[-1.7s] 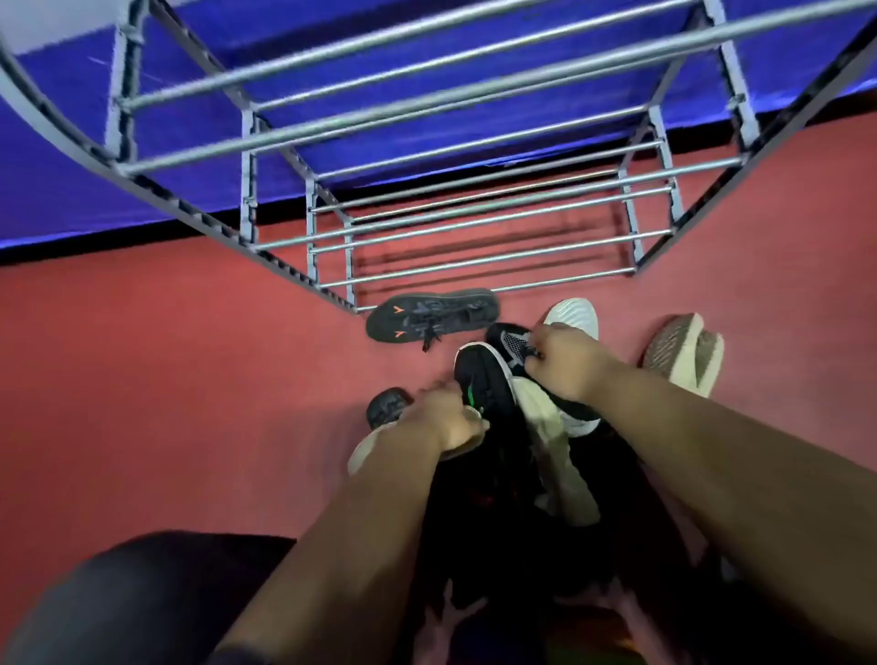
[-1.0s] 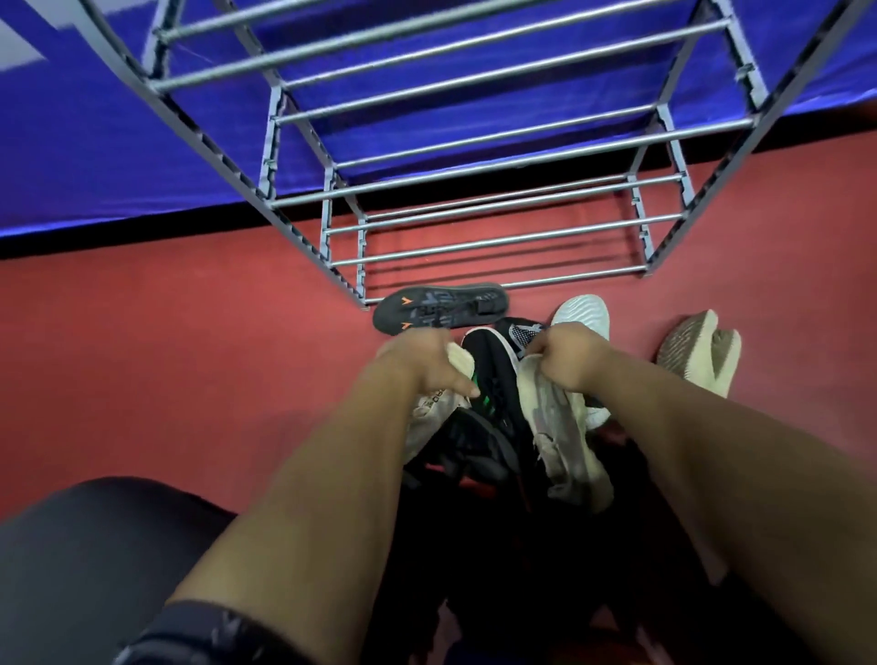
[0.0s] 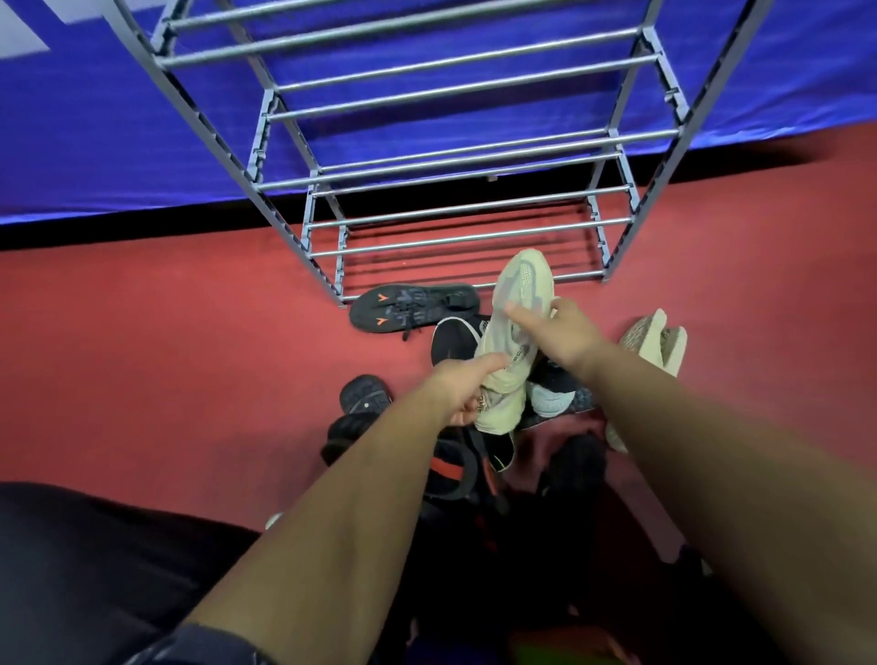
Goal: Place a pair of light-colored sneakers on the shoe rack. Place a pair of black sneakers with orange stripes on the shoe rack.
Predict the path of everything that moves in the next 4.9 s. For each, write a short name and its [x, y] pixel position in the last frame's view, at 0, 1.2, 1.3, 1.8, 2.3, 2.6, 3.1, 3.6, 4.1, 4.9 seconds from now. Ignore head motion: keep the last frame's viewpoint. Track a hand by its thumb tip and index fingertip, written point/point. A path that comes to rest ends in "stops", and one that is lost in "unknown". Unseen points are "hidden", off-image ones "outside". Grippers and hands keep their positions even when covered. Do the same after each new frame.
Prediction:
cream sneaker: [502, 409] [509, 296] [505, 264] [516, 222] [523, 226] [527, 227] [527, 234] stops
cream sneaker: [518, 315] [577, 254] [568, 239] [568, 210] [573, 215] [573, 217] [573, 220] [574, 231] stops
black sneaker with green stripes: [459, 354] [459, 354] [459, 354] [459, 354] [459, 354] [459, 354] [459, 354] [465, 367] [449, 392] [441, 365]
black sneaker with white knit pattern: [555, 373] [555, 373] [555, 373] [555, 373] [555, 373] [555, 373] [555, 373] [522, 348] [512, 351] [520, 360]
left hand: [511, 356]/[497, 379] [535, 322]/[493, 321] [530, 290]/[485, 292] [527, 247]/[513, 269] [544, 260]/[519, 264] [546, 272]/[530, 278] [481, 300]/[486, 290] [459, 322]/[456, 340] [414, 352]/[413, 372] [400, 371]/[405, 375]
right hand: [506, 304]/[529, 318] [572, 276]/[601, 279] [564, 266]/[592, 262] [561, 237]/[571, 253] [571, 245]/[573, 247] [574, 255]/[572, 260] [558, 266]/[567, 254] [518, 371]/[528, 333] [523, 369]/[533, 335] [460, 405]/[480, 364]

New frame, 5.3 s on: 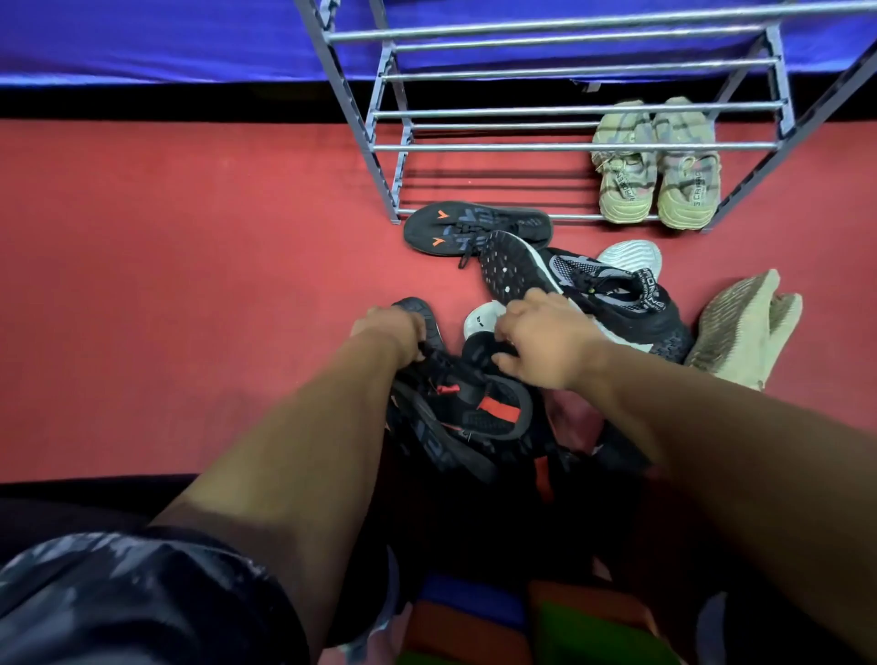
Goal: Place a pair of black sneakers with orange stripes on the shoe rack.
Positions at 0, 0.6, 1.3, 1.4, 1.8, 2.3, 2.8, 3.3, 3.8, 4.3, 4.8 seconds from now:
black sneaker with orange stripe: [473, 395] [458, 333] [450, 293] [435, 299] [440, 311] [435, 295] [433, 291] [423, 258] [448, 213] [481, 147] [479, 159]
black sneaker with orange stripe: [528, 432] [528, 432] [512, 392] [512, 365] [501, 318] [495, 295] [488, 281] [497, 250] [561, 204] [561, 160] [554, 158]
left hand: [423, 352]/[422, 340] [471, 303]/[444, 345] [455, 351]/[406, 316] [448, 350]/[396, 321] [456, 366]/[401, 322] [458, 354]/[391, 312] [462, 348]/[392, 314] [442, 307]/[424, 312] [473, 258]/[449, 253] [480, 195]/[447, 186] [479, 201]/[454, 186]
right hand: [492, 357]/[501, 338] [519, 364]/[508, 377] [540, 372]/[551, 383] [536, 343]/[551, 353] [509, 328]/[534, 321] [469, 386]/[532, 298] [463, 354]/[530, 279] [505, 308]/[534, 273] [549, 274]/[581, 241] [563, 235]/[582, 204] [560, 219]/[577, 194]

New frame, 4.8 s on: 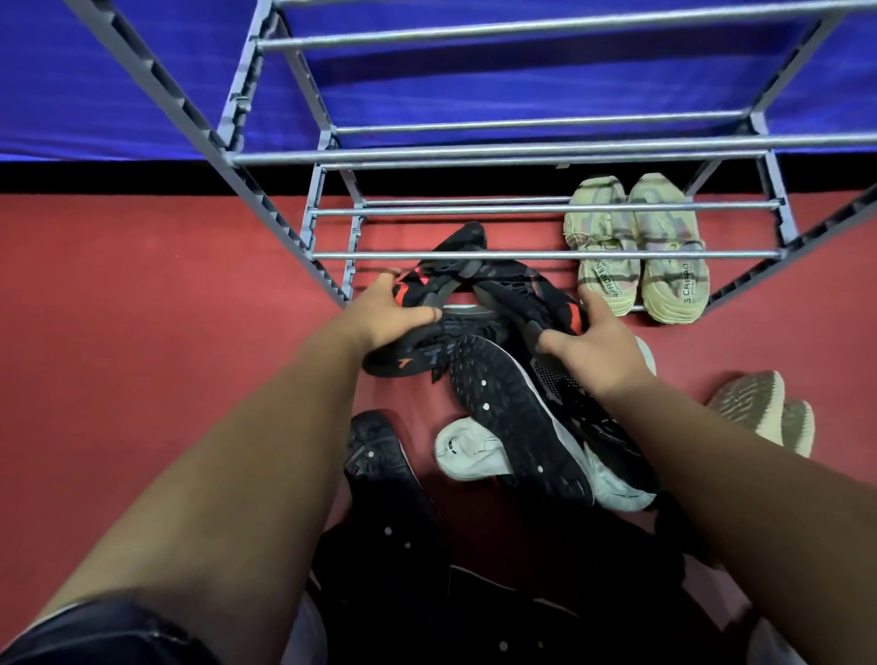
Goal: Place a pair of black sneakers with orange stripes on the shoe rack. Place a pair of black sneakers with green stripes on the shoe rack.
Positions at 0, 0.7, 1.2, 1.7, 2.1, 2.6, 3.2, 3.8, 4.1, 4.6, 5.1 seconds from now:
black sneaker with orange stripe: [438, 271] [401, 262] [391, 252] [395, 231] [386, 230] [383, 241] stops
black sneaker with orange stripe: [530, 302] [521, 276] [467, 241] [451, 241] [447, 246] [440, 246] stops
black sneaker with green stripes: [523, 418] [523, 418] [523, 418] [523, 418] [523, 418] [523, 418] [523, 418] [523, 418] [523, 418] [523, 431] [435, 450]
black sneaker with orange logo: [438, 346] [438, 346] [438, 346] [438, 346] [438, 346] [438, 346] [438, 357] [474, 371] [583, 434] [642, 471] [618, 435]
left hand: [442, 312]/[412, 285] [428, 318]/[384, 297] [411, 291]/[369, 282] [412, 267]/[372, 269] [412, 265]/[364, 267] [391, 305]/[366, 275] [401, 382]/[407, 365] [401, 311]/[411, 312] [463, 368]/[481, 387] [608, 526]/[532, 468] [404, 491]/[429, 471]
right hand: [538, 343]/[556, 307] [514, 330]/[535, 296] [456, 287]/[484, 255] [433, 314]/[488, 243] [433, 322]/[465, 268] [421, 316]/[462, 267] [500, 345]/[500, 316] [504, 403]/[532, 301] [602, 460]/[645, 398] [625, 487]/[669, 453] [591, 440]/[632, 433]

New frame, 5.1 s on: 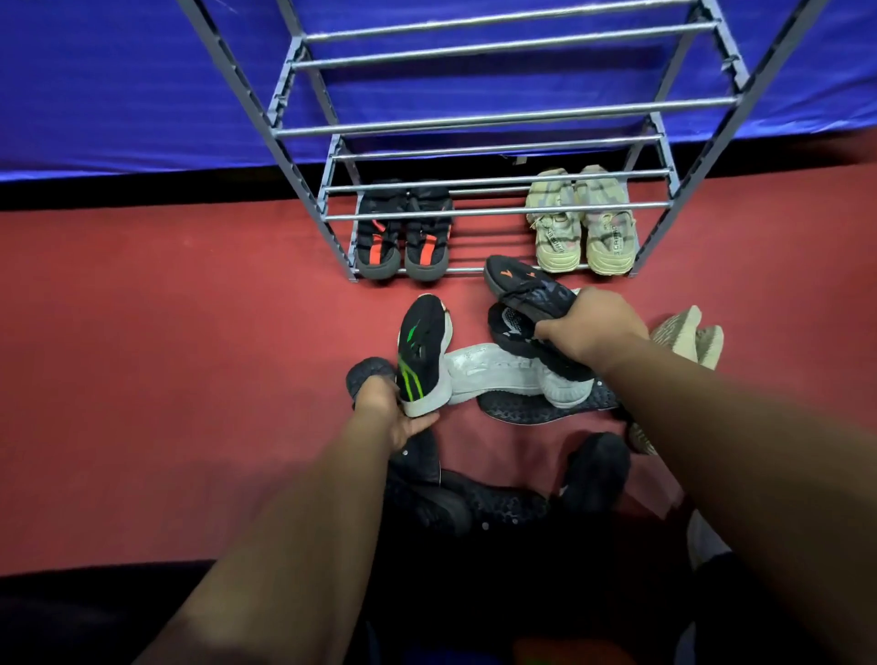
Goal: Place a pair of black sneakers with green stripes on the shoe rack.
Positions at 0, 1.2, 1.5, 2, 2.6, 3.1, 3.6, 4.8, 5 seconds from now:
black sneaker with green stripes: [423, 354] [386, 367] [386, 367] [386, 367] [386, 367] [386, 367] [401, 348] [343, 152] [350, 137]
black sneaker with green stripes: [401, 432] [398, 420] [344, 343] [365, 358] [360, 351] [413, 299] [455, 309] [459, 165] [443, 164]
black sneaker with orange logo: [541, 299] [506, 329] stops
left hand: [401, 391]/[421, 383] [383, 387]/[370, 399] [345, 325]/[326, 328] [347, 393]/[343, 381] [368, 355]/[372, 356] [406, 322]/[417, 335] [456, 387]/[436, 384] [372, 223]/[352, 226] [375, 210]/[342, 204]
right hand: [536, 330]/[568, 329] [444, 423]/[417, 382] [438, 414]/[435, 392] [467, 391]/[477, 384] [434, 367]/[439, 352] [419, 355]/[443, 320] [458, 347]/[483, 318] [462, 201]/[474, 189] [439, 194]/[454, 177]

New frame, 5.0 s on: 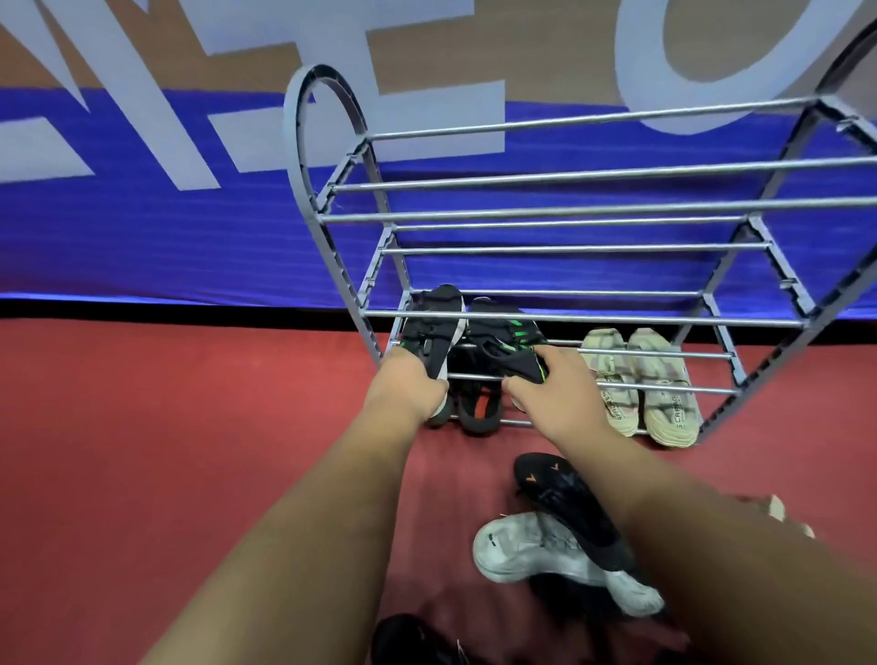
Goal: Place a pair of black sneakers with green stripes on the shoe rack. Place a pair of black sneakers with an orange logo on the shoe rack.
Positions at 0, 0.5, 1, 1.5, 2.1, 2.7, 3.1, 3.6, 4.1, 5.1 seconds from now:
black sneaker with green stripes: [432, 336] [426, 314] [427, 317] [422, 327] stops
black sneaker with green stripes: [507, 343] [499, 312] [482, 324] [476, 328] stops
black sneaker with orange logo: [573, 507] [573, 507] [573, 507] [573, 507] [573, 507] [579, 519] [539, 553] [539, 561] [549, 536] [568, 507]
black sneaker with orange logo: [415, 644] hidden hidden hidden hidden hidden outside [473, 659] [502, 554] [492, 532]
left hand: [441, 382]/[410, 372] [433, 351]/[399, 343] [440, 381]/[399, 328] [413, 391]/[395, 357] [457, 469]/[438, 461] [497, 572]/[480, 543] outside/[426, 642] [416, 597]/[436, 604] [510, 533]/[492, 567] [523, 602]/[471, 542]
right hand: [506, 382]/[519, 361] [485, 348]/[503, 336] [467, 387]/[500, 335] [468, 398]/[484, 344] [531, 447]/[528, 435] [573, 549]/[591, 497] [541, 571]/[556, 527] [544, 575]/[558, 534] [547, 549]/[567, 509] [574, 538]/[593, 489]

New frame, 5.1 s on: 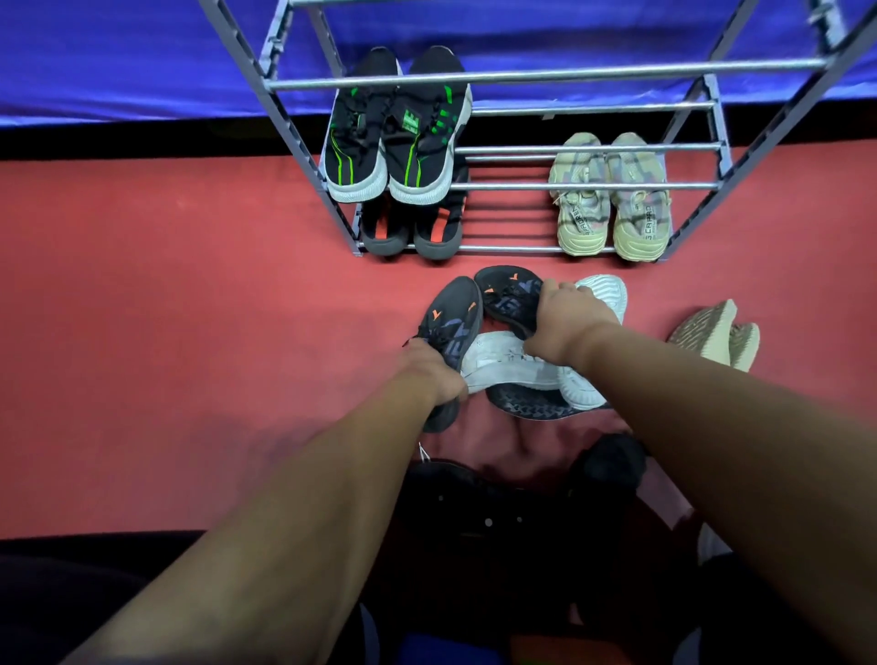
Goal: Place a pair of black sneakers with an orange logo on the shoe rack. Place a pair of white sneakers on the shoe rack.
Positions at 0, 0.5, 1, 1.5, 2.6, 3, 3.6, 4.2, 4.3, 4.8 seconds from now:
black sneaker with orange logo: [521, 302] [568, 277] [682, 182] [706, 96] [675, 84] [677, 88] [687, 90] [681, 116] stops
black sneaker with orange logo: [447, 343] [468, 286] [530, 219] [562, 138] [582, 111] [591, 119] [600, 120] stops
black sneaker with white knit pattern: [581, 329] [581, 329] [581, 329] [581, 329] [581, 329] [581, 329] [581, 329] [581, 329] [581, 329] [558, 324]
left hand: [477, 402]/[430, 360] [486, 332]/[457, 312] [570, 236]/[523, 227] [601, 155]/[534, 158] [618, 175]/[570, 135] [642, 180]/[584, 133] [631, 176]/[594, 128] [485, 198]/[495, 196] [480, 232]/[492, 232] [478, 394]/[461, 350]
right hand: [529, 344]/[552, 300] [568, 303]/[606, 304] [698, 210]/[744, 235] [682, 157]/[717, 154] [662, 144]/[705, 119] [661, 165]/[693, 120] [688, 159]/[687, 144] [584, 180]/[588, 161] [577, 192]/[574, 168] [572, 376]/[594, 324]

